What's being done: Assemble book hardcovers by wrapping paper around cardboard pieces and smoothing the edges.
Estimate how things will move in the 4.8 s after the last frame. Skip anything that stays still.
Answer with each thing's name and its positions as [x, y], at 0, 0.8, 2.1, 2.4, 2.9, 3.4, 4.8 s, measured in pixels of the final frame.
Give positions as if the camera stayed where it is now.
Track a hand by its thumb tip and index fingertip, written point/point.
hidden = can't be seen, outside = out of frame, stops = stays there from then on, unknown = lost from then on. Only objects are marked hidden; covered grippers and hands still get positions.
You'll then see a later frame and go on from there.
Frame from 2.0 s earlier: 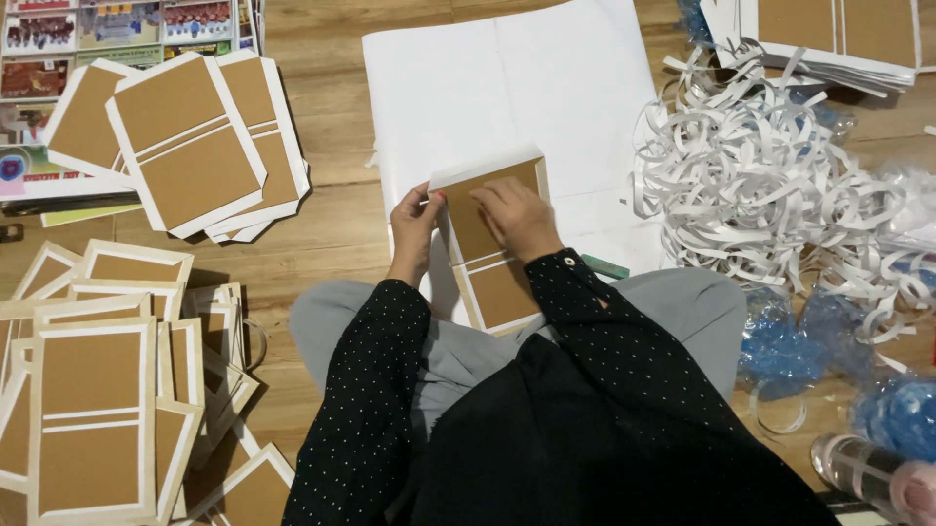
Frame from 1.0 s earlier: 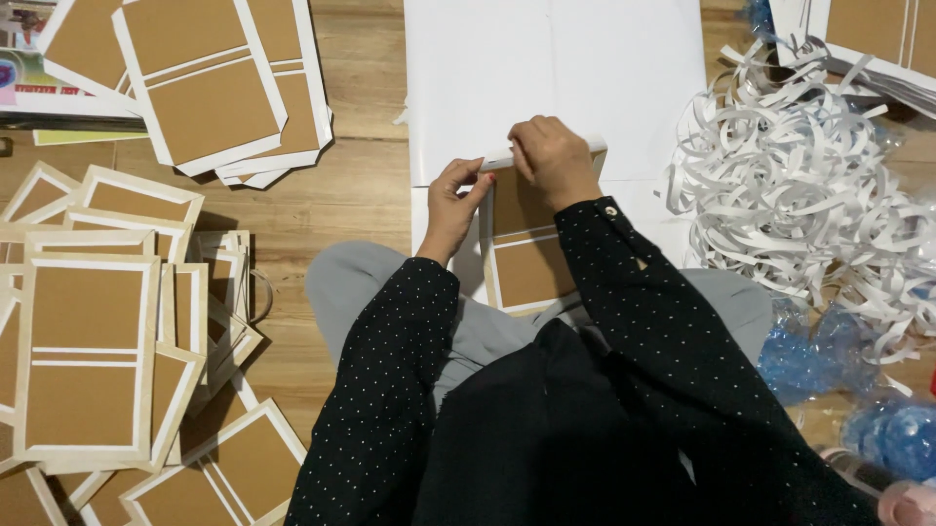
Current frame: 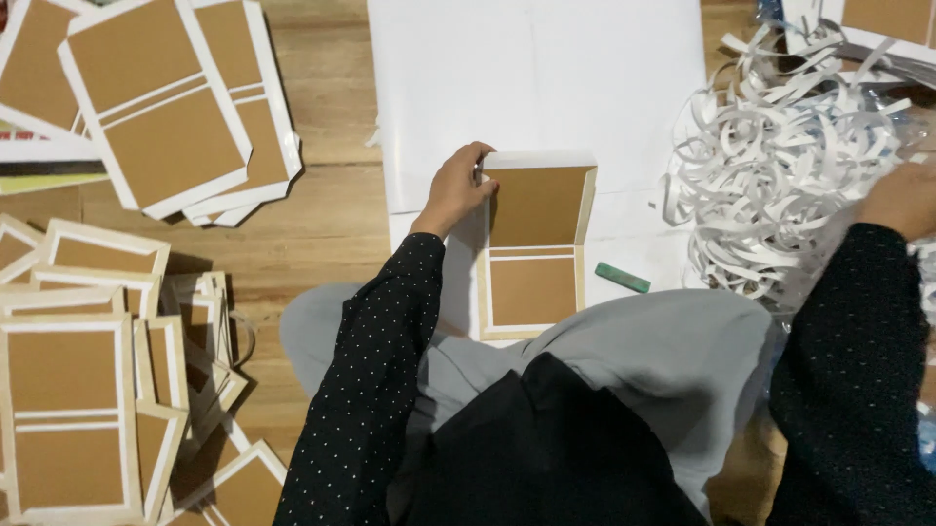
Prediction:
brown cardboard book cover with paper edges: [534, 250] [543, 249] [543, 237] [539, 245] [562, 226] [508, 204] [501, 191]
small green smoothing tool: [622, 278] [622, 278] [622, 278] [622, 278] [622, 278] [617, 254] [590, 271]
left hand: [495, 184]/[493, 159] [523, 191]/[533, 156] [496, 194]/[501, 158] [491, 199]/[493, 166] [509, 225]/[501, 207] [542, 218]/[539, 170] [498, 196]/[457, 163]
right hand: [928, 166]/[916, 177] [565, 188]/[557, 158] [589, 187]/[592, 156] [585, 181]/[589, 154] [633, 141]/[628, 131] [621, 263]/[618, 245] [595, 269]/[595, 253]

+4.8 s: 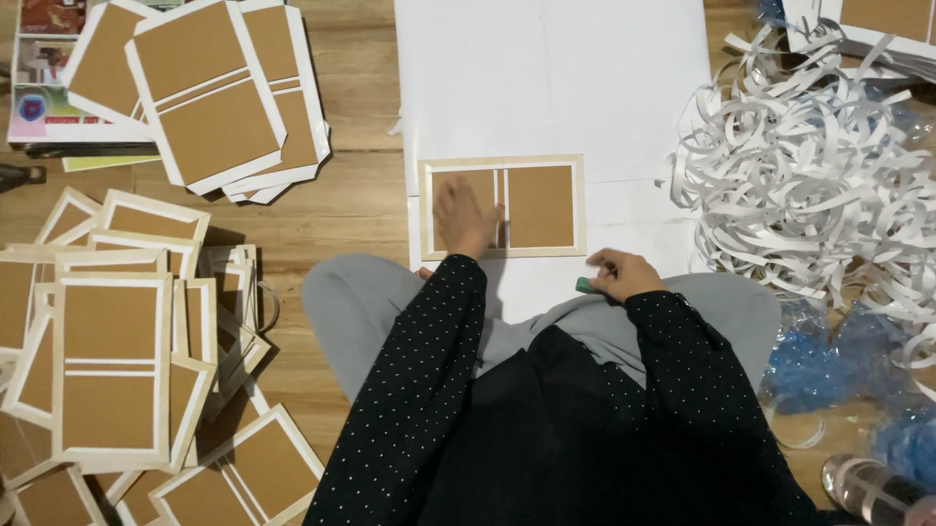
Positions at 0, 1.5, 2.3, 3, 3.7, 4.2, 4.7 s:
brown cardboard book cover with paper edges: [502, 206] [83, 372] stops
brown cardboard book cover with white flaps: [203, 89] [203, 89] [234, 102] [511, 214] [515, 240] [505, 241] [499, 234]
small green smoothing tool: [586, 285] hidden hidden [580, 304] hidden hidden hidden
left hand: [497, 210]/[460, 178] [240, 138]/[179, 132] [307, 131]/[303, 130] [549, 244]/[545, 226] [449, 176]/[432, 181] [459, 183]/[449, 158] [464, 186]/[458, 160]
right hand: [591, 283]/[592, 267] [543, 212]/[586, 186] [543, 232]/[577, 201] [578, 251]/[578, 233] [593, 273]/[595, 259] [471, 174]/[469, 163] [471, 155]/[480, 167]

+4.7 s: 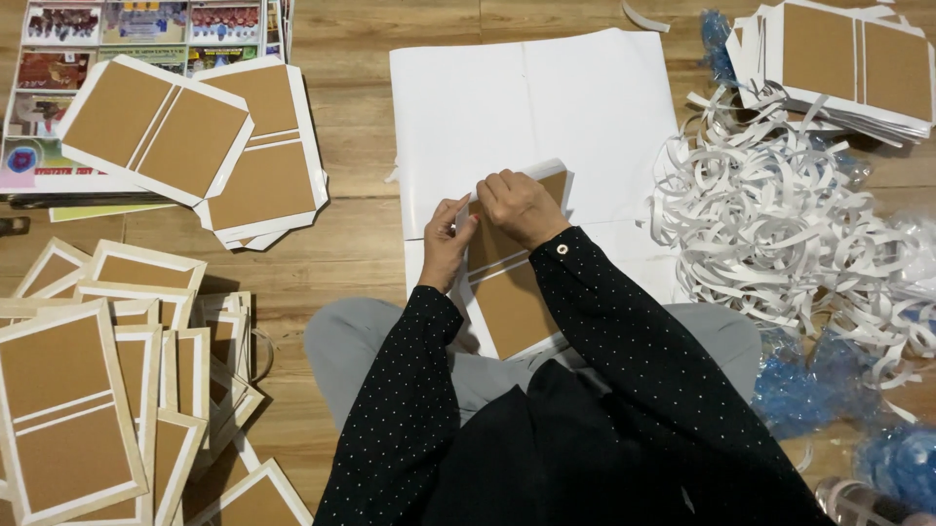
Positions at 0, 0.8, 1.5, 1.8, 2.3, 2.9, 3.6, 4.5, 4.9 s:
brown cardboard book cover with white flaps: [515, 260] [528, 269] [543, 267] [543, 267] [541, 266] [546, 259] [530, 239] [547, 254] [549, 252]
white tape backing strip: [475, 197] [853, 210] hidden hidden hidden hidden hidden hidden hidden
white tape backing strip: hidden hidden hidden hidden hidden [502, 182] [792, 165] hidden hidden
left hand: [477, 216]/[471, 192] [468, 214]/[467, 204] [458, 266]/[449, 248] [463, 255]/[452, 242] [495, 202]/[493, 183] [500, 207]/[500, 185] [454, 205]/[446, 194] [518, 234]/[530, 191] [521, 229]/[542, 201]
right hand: [485, 187]/[493, 199] [838, 222]/[847, 202] [612, 275]/[633, 257] [606, 287]/[619, 248] [603, 276]/[606, 246] [508, 183]/[509, 183] [880, 176]/[850, 176] [568, 237]/[569, 206] [571, 233]/[572, 212]

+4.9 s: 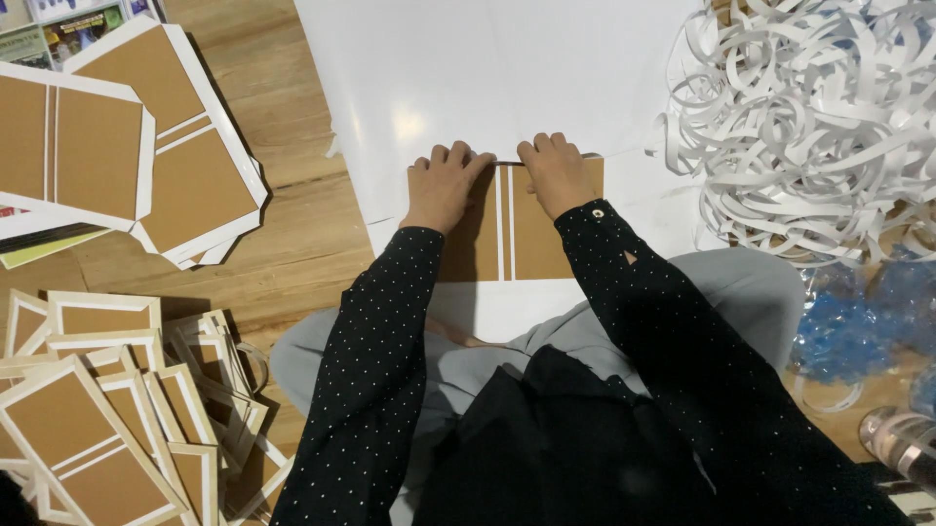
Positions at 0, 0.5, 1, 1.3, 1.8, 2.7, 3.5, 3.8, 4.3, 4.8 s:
left hand: [467, 200]/[486, 162] [478, 200]/[501, 158] [461, 192]/[460, 157] [458, 203]/[418, 160] [456, 198]/[420, 161] [389, 209]/[387, 167] [506, 275]/[494, 212] stops
right hand: [533, 187]/[531, 162] [532, 181]/[517, 160] [553, 175]/[541, 155] [578, 180]/[569, 154] [588, 182]/[592, 152] [592, 180]/[594, 154] [617, 186]/[621, 170] [594, 201]/[602, 191] [568, 232]/[607, 191] [571, 244]/[614, 196]

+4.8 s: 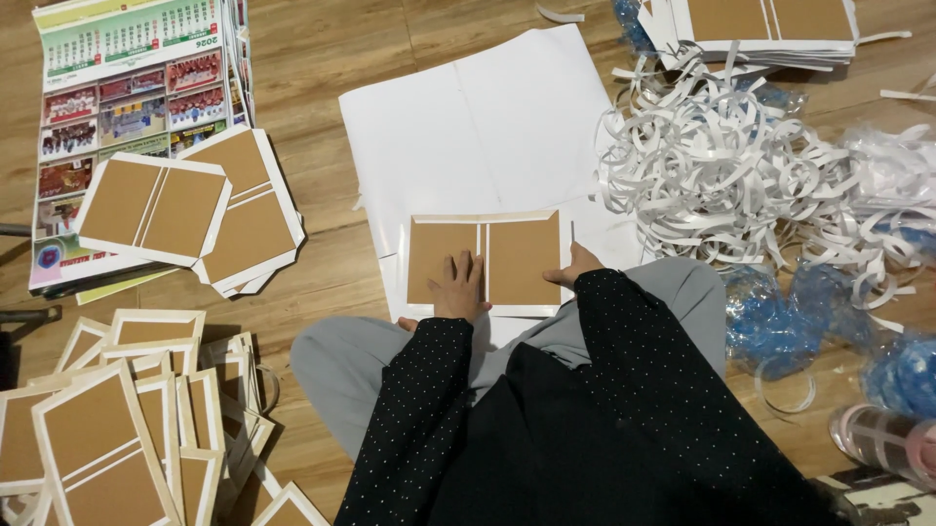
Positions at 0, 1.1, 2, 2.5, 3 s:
brown cardboard book cover with white flaps: [484, 263] [487, 206] [438, 200] [425, 181] [432, 196]
white tape backing strip: hidden hidden [388, 127] [433, 77] hidden
left hand: [491, 304]/[480, 257] [474, 230]/[440, 192] [409, 136]/[406, 115] [394, 128]/[387, 97] [349, 153]/[337, 136]
right hand: [543, 277]/[574, 244] [533, 190]/[575, 186] [393, 114]/[394, 121] [454, 57]/[447, 61] [746, 94]/[742, 67]

